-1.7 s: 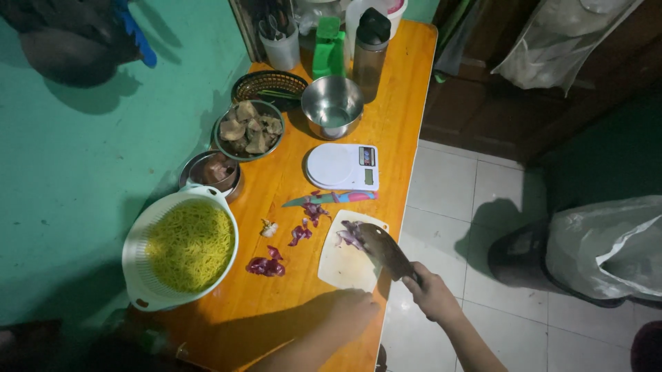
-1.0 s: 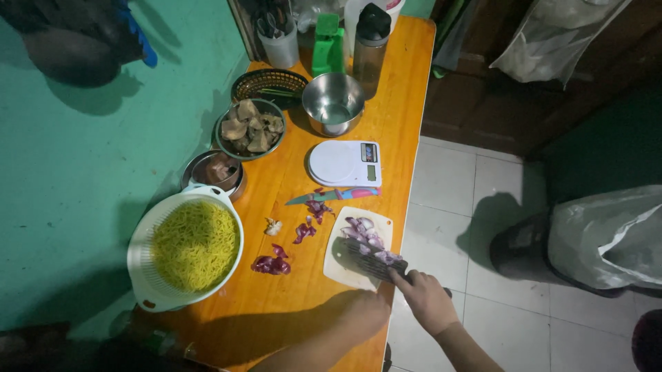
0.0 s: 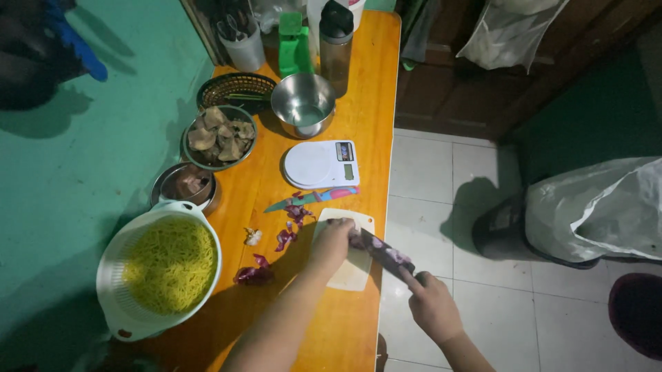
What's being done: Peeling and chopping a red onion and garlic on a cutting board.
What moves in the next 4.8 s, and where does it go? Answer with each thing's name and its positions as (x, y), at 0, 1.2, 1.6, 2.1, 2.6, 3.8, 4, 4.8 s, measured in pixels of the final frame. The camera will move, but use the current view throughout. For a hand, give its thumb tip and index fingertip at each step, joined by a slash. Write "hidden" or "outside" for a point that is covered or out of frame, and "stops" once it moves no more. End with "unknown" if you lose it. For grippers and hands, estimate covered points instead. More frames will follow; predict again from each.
cleaver with dark handle: (387, 256) (366, 266) (409, 241) (422, 245) (412, 242) (432, 244) (427, 244) (366, 255)
chopped red onion: (355, 238) (357, 235) (354, 229) (360, 223) (360, 221) (338, 224) stops
left hand: (347, 232)/(354, 227) (350, 210)/(351, 189) (355, 256)/(336, 219) (372, 222)/(335, 201) (375, 219)/(348, 197) (383, 219)/(377, 219) (384, 225)/(380, 225) (342, 285)/(333, 263)
right hand: (421, 297)/(403, 269) (414, 289)/(393, 271) (434, 271)/(432, 256) (438, 279)/(441, 264) (431, 275)/(432, 260) (442, 273)/(443, 262) (436, 272)/(436, 262) (405, 266)/(393, 255)

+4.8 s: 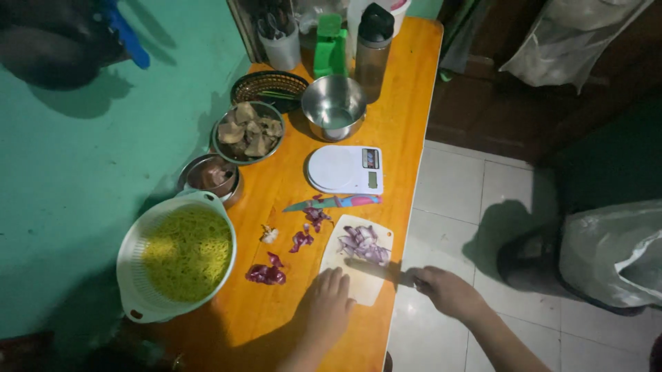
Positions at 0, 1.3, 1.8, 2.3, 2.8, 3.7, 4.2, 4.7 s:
cleaver with dark handle: (381, 272) (354, 259) (336, 286) (341, 306) stops
small garlic bulb: (270, 235) (270, 235) (304, 252) (345, 275) (351, 290) (342, 274) (344, 280) (340, 270)
left hand: (353, 300)/(346, 276) (306, 281)/(306, 282) (270, 233)/(271, 231) (339, 267)/(346, 264) (335, 281)/(350, 276) (337, 281)/(334, 258) (334, 271)/(345, 279) (329, 283)/(336, 271)
right hand: (421, 289)/(409, 276) (384, 277)/(367, 263) (354, 321)/(354, 294) (343, 292)/(339, 265) (340, 311)/(351, 289) (336, 301)/(338, 279) (334, 297)/(345, 285) (334, 279)/(339, 275)

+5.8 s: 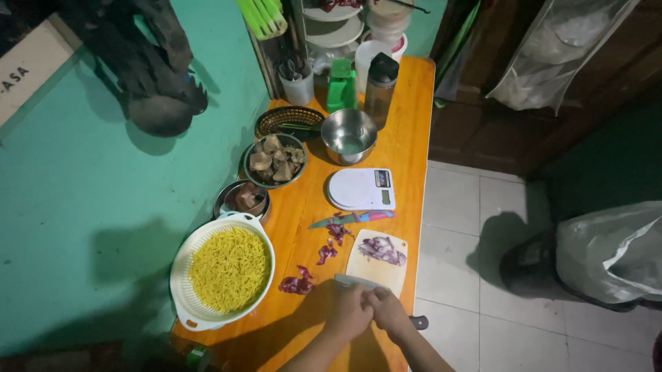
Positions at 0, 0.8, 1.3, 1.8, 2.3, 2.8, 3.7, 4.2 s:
cleaver with dark handle: (357, 286) (357, 286) (357, 286) (357, 286) (357, 286) (368, 296) (428, 294) (404, 317)
small garlic bulb: (369, 299) (373, 260) (370, 269) (347, 266) (337, 260) hidden hidden hidden
left hand: (367, 302)/(364, 300) (373, 267)/(368, 263) (366, 269)/(365, 270) (339, 267)/(344, 266) (325, 263)/(326, 258) (338, 276)/(337, 269) (384, 294)/(378, 294) (425, 278)/(417, 253)
right hand: (368, 295)/(365, 303) (376, 259)/(369, 268) (374, 267)/(363, 271) (351, 271)/(348, 267) (343, 275)/(352, 277) (397, 331)/(392, 313) (461, 324)/(447, 326) (429, 326)/(419, 333)

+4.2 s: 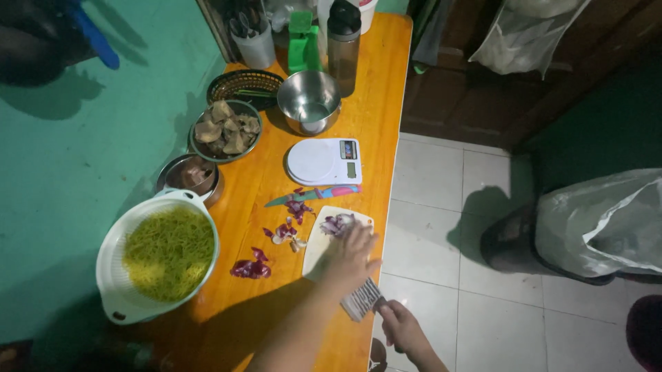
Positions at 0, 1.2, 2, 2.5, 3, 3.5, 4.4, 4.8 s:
cleaver with dark handle: (361, 298) (360, 280) (358, 282) (354, 289) (349, 295) (356, 284) (348, 281) (354, 279)
left hand: (381, 258)/(376, 231) (374, 249)/(376, 227) (296, 253)/(292, 253) (322, 268)/(316, 283) (369, 250)/(364, 223) (376, 239)/(372, 215) (321, 230)/(316, 213) (297, 244)/(298, 237)
right hand: (386, 307)/(377, 313) (376, 296)/(376, 301) (380, 314)/(387, 310) (381, 319)/(383, 317) (373, 311)/(368, 307) (371, 297)/(392, 293) (366, 318)/(378, 317) (370, 317)/(378, 309)

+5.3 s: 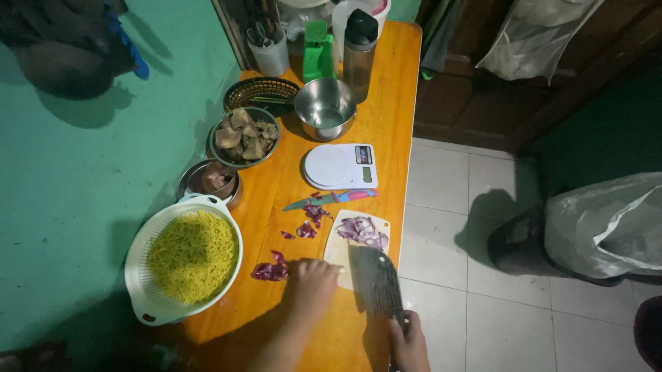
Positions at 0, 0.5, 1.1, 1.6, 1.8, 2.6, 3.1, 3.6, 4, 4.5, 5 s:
cleaver with dark handle: (379, 283) (364, 299) (366, 301) (366, 301) (366, 288) (368, 275) (355, 277) (363, 278) (389, 288) (377, 297) (384, 282)
garlic clove: (340, 270) hidden hidden hidden hidden hidden (368, 262) (368, 262) (368, 262) (368, 262) hidden
garlic clove: (312, 241) (312, 241) (312, 241) (312, 241) (312, 241) (336, 257) (333, 269) (330, 279) (342, 267) stops
left hand: (336, 274)/(339, 265) (357, 254)/(354, 236) (379, 243)/(364, 216) (378, 240)/(360, 209) (373, 244)/(359, 218) (333, 262)/(330, 255) (332, 242)/(331, 235) (316, 245)/(316, 239) (333, 274)/(336, 261) (336, 282)/(333, 281) (345, 271)/(340, 273)
right hand: (395, 323)/(398, 317) (383, 324)/(381, 318) (382, 312)/(389, 308) (380, 305)/(380, 306) (380, 308)/(384, 311) (388, 312)/(395, 313) (377, 309)/(377, 308) (387, 316)/(388, 315) (412, 328)/(414, 328) (397, 334)/(404, 333) (402, 323)/(406, 324)

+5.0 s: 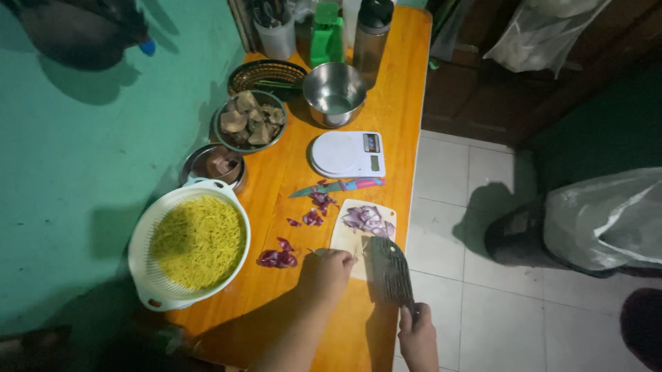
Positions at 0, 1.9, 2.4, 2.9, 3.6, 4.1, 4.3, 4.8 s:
cleaver with dark handle: (389, 272) (377, 289) (374, 295) (371, 300) (408, 279) (370, 281) (350, 276) (340, 263)
garlic clove: (354, 257) hidden hidden hidden hidden (373, 251) (373, 251) hidden
left hand: (352, 260)/(347, 262) (399, 235)/(391, 207) (402, 237)/(397, 210) (399, 241)/(396, 221) (353, 271)/(357, 259) (332, 261)/(329, 256) (310, 251)/(314, 245) (329, 235)/(329, 232)
right hand: (406, 312)/(410, 313) (395, 307)/(386, 309) unknown

